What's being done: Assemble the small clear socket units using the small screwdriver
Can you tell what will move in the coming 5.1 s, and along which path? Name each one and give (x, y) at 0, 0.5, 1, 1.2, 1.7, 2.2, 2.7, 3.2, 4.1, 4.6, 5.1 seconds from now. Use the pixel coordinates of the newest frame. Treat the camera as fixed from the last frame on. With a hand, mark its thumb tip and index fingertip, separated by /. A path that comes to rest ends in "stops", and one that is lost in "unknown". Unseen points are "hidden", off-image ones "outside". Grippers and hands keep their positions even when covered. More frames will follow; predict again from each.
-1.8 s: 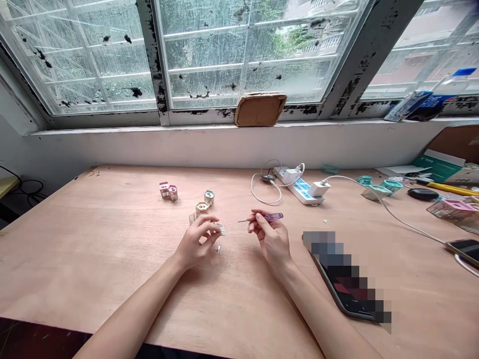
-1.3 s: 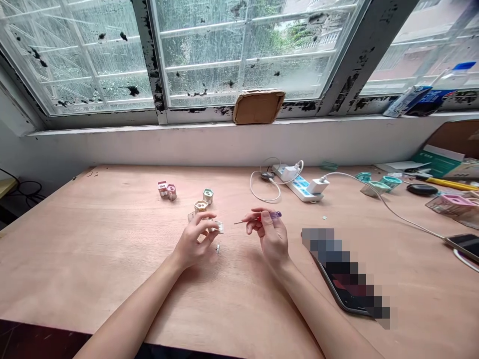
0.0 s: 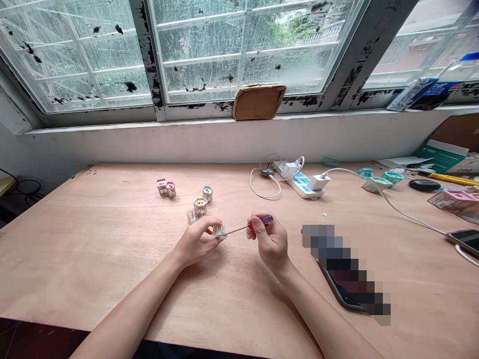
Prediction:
small screwdriver with purple and red handle: (251, 225) (250, 223) (244, 223) (243, 223) (242, 226) stops
left hand: (221, 237)/(223, 226) (220, 237)/(221, 225) (219, 234)/(220, 224) (217, 234)/(219, 223) stops
right hand: (253, 216)/(251, 224) (251, 213)/(250, 221) (243, 218)/(243, 222) (240, 218)/(246, 221) (239, 222)/(244, 228) (239, 223)/(246, 228) (239, 224)/(244, 227) (242, 226)/(242, 225) (241, 225)/(243, 226) stops

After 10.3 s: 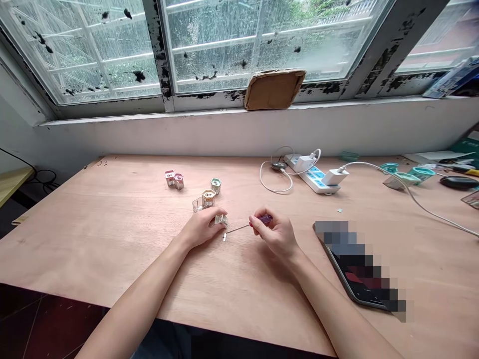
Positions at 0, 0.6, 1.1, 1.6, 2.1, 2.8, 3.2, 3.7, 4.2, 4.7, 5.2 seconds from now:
small screwdriver with purple and red handle: (250, 224) (246, 228) (247, 228) (252, 227) (251, 225) (253, 224) (251, 225) (250, 225) (263, 217) (260, 217) (259, 218)
right hand: (250, 216)/(255, 224) (244, 221)/(250, 228) (245, 221)/(250, 228) (249, 218)/(255, 225) (250, 217)/(254, 224) (250, 216)/(256, 224) (249, 217)/(254, 225) (248, 216)/(253, 223) (265, 207)/(270, 214) (261, 208)/(266, 215) (259, 209)/(263, 216)

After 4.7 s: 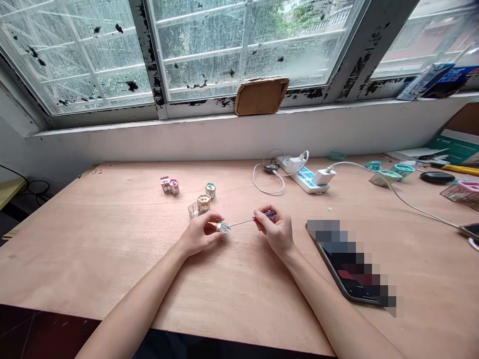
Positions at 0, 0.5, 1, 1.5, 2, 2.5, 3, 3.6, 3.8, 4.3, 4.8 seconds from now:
small screwdriver with purple and red handle: (254, 219) (252, 220) (252, 219) (250, 220) (247, 220) (248, 219) (252, 222) (245, 226) (245, 227) (248, 223) (258, 215)
left hand: (226, 233)/(223, 221) (225, 233)/(225, 222) (225, 233)/(224, 223) (224, 233)/(227, 227) (224, 233)/(227, 230) (224, 233)/(226, 231) (225, 232)/(225, 230) stops
right hand: (254, 210)/(259, 217) (252, 212)/(257, 219) (251, 211)/(256, 219) (247, 212)/(254, 219) (245, 212)/(251, 220) (246, 211)/(251, 220) (251, 211)/(257, 220) (242, 217)/(248, 224) (241, 218)/(247, 224) (246, 214)/(252, 221) (260, 205)/(266, 210)

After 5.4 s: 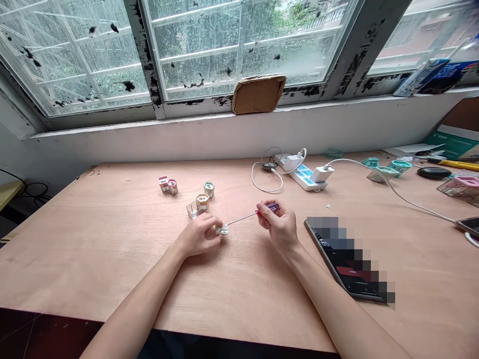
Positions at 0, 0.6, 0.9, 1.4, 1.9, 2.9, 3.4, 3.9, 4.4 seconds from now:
small screwdriver with purple and red handle: (255, 213) (250, 217) (249, 218) (248, 219) (248, 219) (249, 218) (250, 214) (246, 218) (248, 217)
right hand: (257, 202)/(261, 208) (248, 206)/(254, 213) (247, 208)/(254, 214) (246, 208)/(253, 214) (246, 209)/(252, 214) (248, 209)/(253, 215) (253, 209)/(256, 209) (249, 215)/(251, 215) (251, 214)/(252, 215)

